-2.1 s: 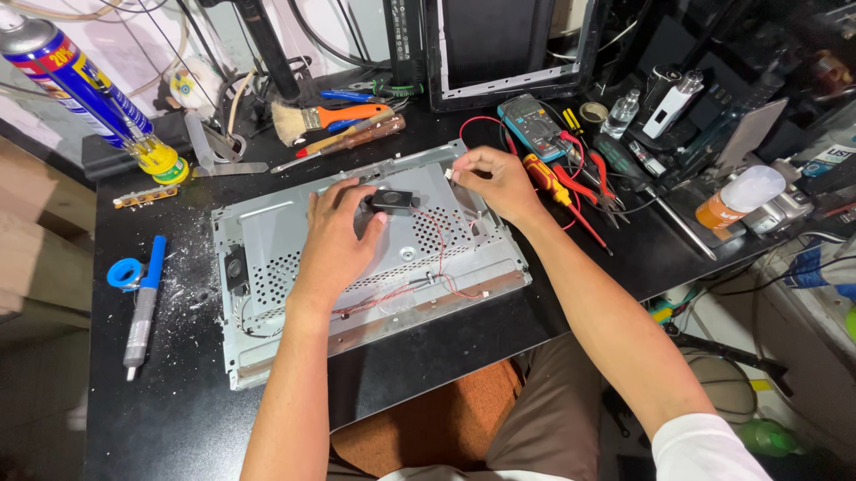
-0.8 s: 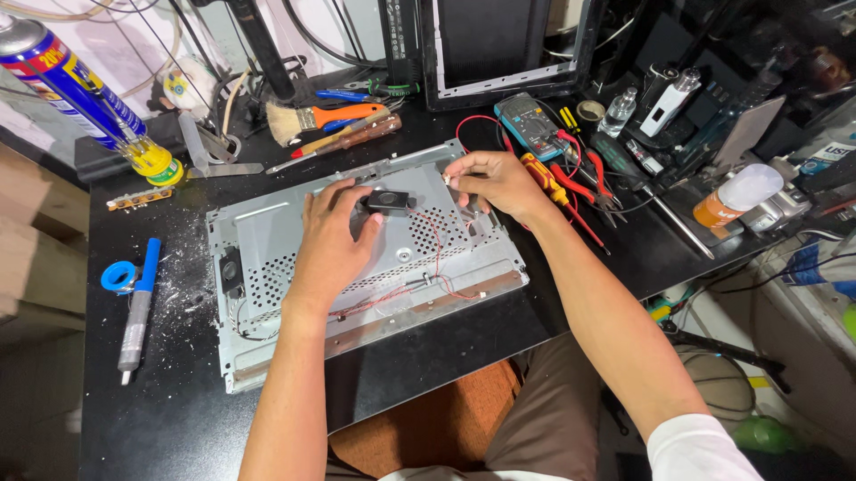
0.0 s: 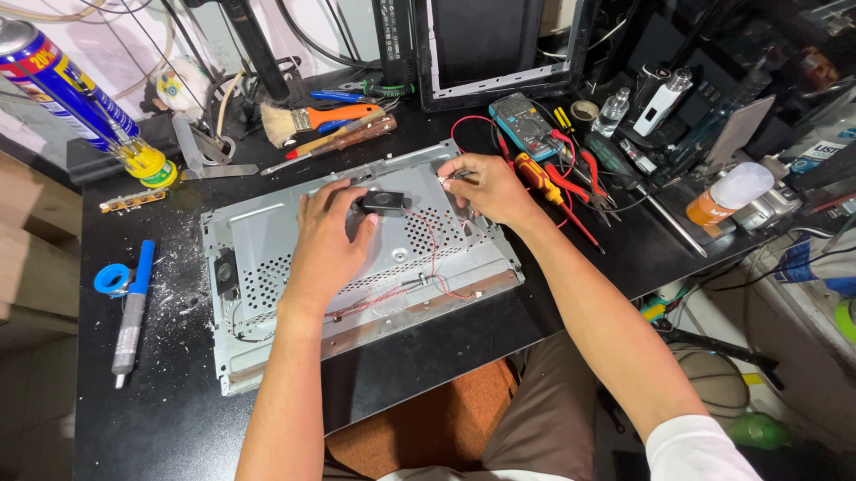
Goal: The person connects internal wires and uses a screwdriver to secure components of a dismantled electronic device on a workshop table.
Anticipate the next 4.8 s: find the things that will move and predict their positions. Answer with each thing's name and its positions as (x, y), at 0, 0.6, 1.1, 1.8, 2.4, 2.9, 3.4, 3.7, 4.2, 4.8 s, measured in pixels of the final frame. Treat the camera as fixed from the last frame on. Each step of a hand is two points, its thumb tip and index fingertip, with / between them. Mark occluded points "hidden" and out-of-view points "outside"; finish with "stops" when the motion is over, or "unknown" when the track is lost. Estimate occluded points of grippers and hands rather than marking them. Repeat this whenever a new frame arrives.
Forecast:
left hand: (374, 219)/(364, 191) (374, 219)/(364, 191) (374, 218)/(365, 191) (445, 178)/(439, 169) stops
right hand: (445, 187)/(441, 179) (446, 186)/(439, 174) (446, 183)/(440, 173) (455, 174)/(452, 170) (461, 170)/(455, 166) (456, 172)/(453, 177) (453, 171)/(452, 176) (455, 173)/(451, 177) (456, 174)/(455, 177) (459, 181)/(461, 177)

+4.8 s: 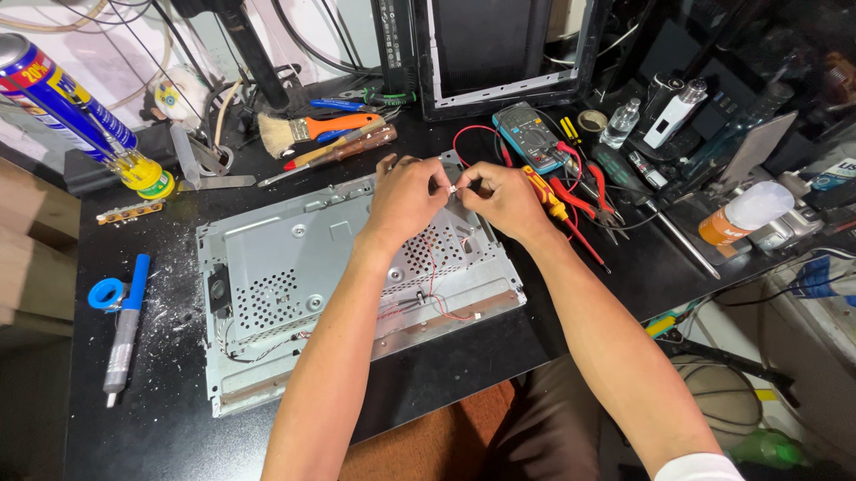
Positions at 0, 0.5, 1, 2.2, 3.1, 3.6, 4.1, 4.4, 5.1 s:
slim metal tweezers: hidden hidden hidden hidden hidden hidden (587, 150) (621, 136) (508, 152)
left hand: (445, 191)/(441, 187) (445, 192)/(442, 187) (446, 188)/(440, 186) (455, 192)/(452, 181) (450, 185)/(453, 173) (452, 183)/(454, 172) (449, 184)/(451, 172) (448, 184)/(452, 173) (444, 184)/(446, 176)
right hand: (462, 194)/(463, 190) (458, 192)/(462, 187) (459, 189)/(458, 185) (607, 168)/(603, 160) (593, 184)/(606, 170) (584, 197)/(599, 180) (595, 176)/(610, 174) (594, 164)/(622, 124) (514, 155)/(514, 143)

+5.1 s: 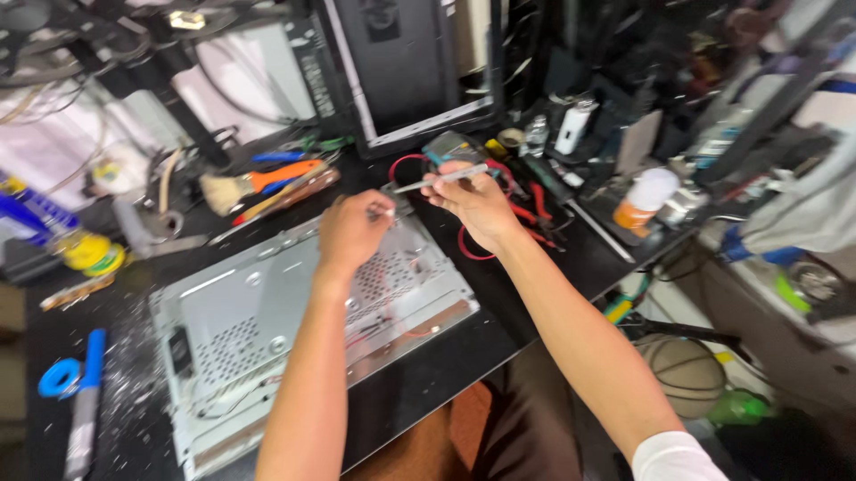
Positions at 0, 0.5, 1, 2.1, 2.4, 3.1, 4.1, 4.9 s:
slim metal tweezers: (441, 178) (440, 201) stops
right hand: (446, 180)/(445, 169) (437, 203)/(450, 187) (435, 204)/(451, 195) (419, 207)/(431, 203) stops

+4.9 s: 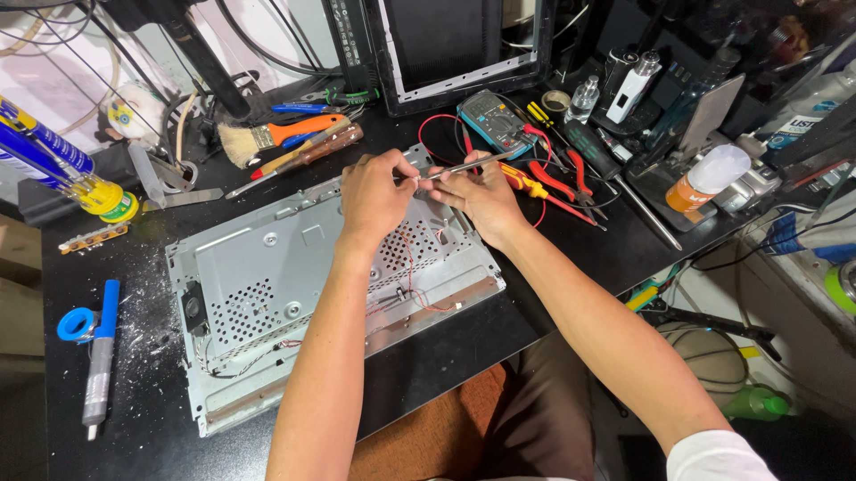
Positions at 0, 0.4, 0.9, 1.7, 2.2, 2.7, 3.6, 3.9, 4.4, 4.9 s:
slim metal tweezers: (467, 166) (464, 163) (468, 168) (475, 163) (472, 137) (455, 177) hidden hidden hidden hidden
left hand: (413, 180)/(411, 177) (409, 181)/(417, 173) (411, 183)/(417, 177) (416, 187)/(417, 177) (414, 182)/(417, 175) (411, 178)/(413, 171) (402, 175)/(402, 175) (387, 178)/(391, 176) (383, 190)/(380, 183) (373, 182)/(370, 176)
right hand: (448, 174)/(463, 163) (441, 176)/(450, 168) (439, 180)/(444, 173) (447, 173)/(451, 162) (473, 164)/(477, 155) (454, 191)/(458, 172) (418, 188)/(420, 174) (418, 190)/(413, 177) (420, 189)/(416, 177) (418, 196)/(412, 185)

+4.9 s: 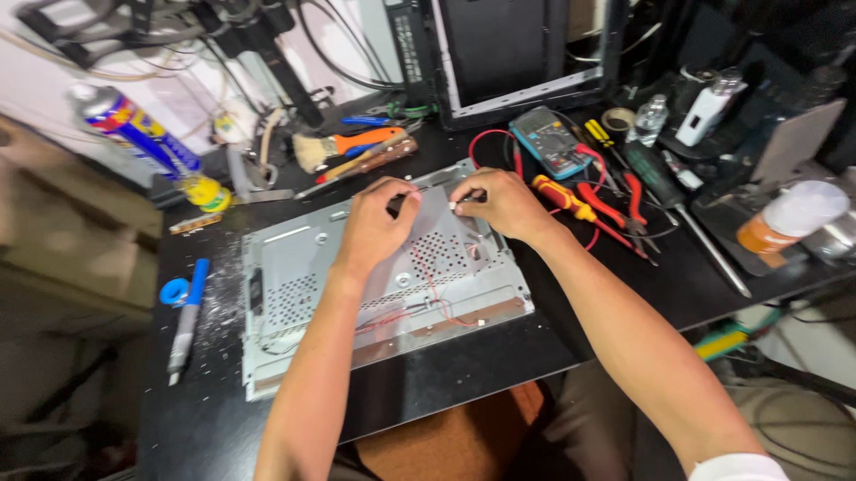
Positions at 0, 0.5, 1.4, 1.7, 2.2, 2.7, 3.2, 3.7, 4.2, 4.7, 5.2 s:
small black speaker: (396, 204) (396, 204) (396, 204) (396, 204) (396, 204) (396, 204) (396, 204) (396, 204) (396, 204) (396, 204) (404, 232)
left hand: (415, 198)/(414, 193) (415, 201)/(413, 196) (419, 204)/(416, 199) (419, 205)/(417, 199) (422, 206)/(418, 202) (420, 206)/(417, 202) (421, 206)/(417, 202) (421, 205)/(418, 202) (420, 206)/(418, 202) (422, 206)/(418, 205) (387, 207)/(384, 196)
right hand: (460, 212)/(456, 201) (460, 210)/(456, 199) (460, 209)/(454, 197) (459, 212)/(455, 204) (461, 215)/(458, 208) (460, 212)/(459, 186) (460, 212)/(459, 182) (476, 214)/(463, 178) (470, 216)/(462, 184) (485, 264)/(480, 254) (464, 231)/(460, 214)

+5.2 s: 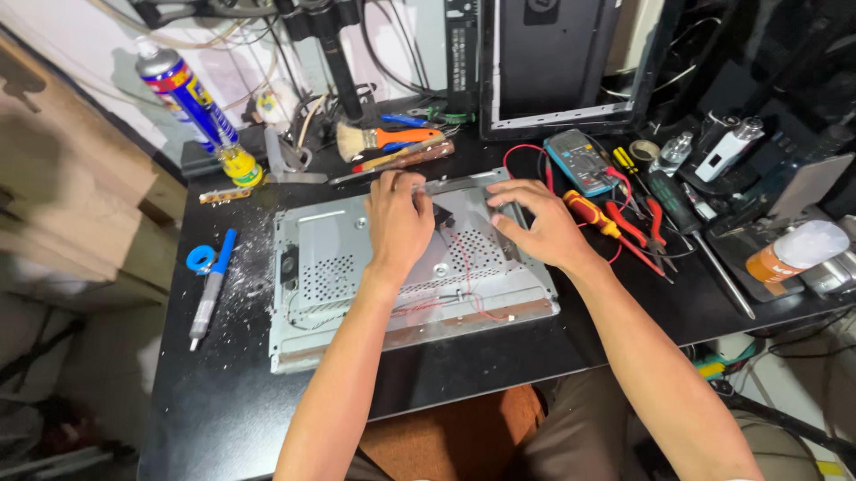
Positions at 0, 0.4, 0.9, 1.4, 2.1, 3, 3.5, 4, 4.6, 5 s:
small black speaker: (440, 215) (444, 212) (502, 211) (507, 216) (508, 220) (508, 215) (513, 223) stops
left hand: (424, 191)/(422, 180) (451, 226)/(427, 198) (502, 231)/(493, 191) (503, 237)/(498, 203) (503, 232)/(507, 208) (500, 231)/(504, 194) (498, 231)/(510, 201) (497, 230)/(504, 199) (301, 265)/(297, 247) (294, 274)/(284, 251)
right hand: (496, 223)/(493, 206) (476, 218)/(465, 202) (516, 211)/(513, 193) (516, 216)/(514, 198) (514, 217)/(512, 202) (516, 232)/(513, 204) (513, 238)/(512, 205) (513, 232)/(513, 209) (338, 254)/(320, 239) (304, 245)/(283, 237)

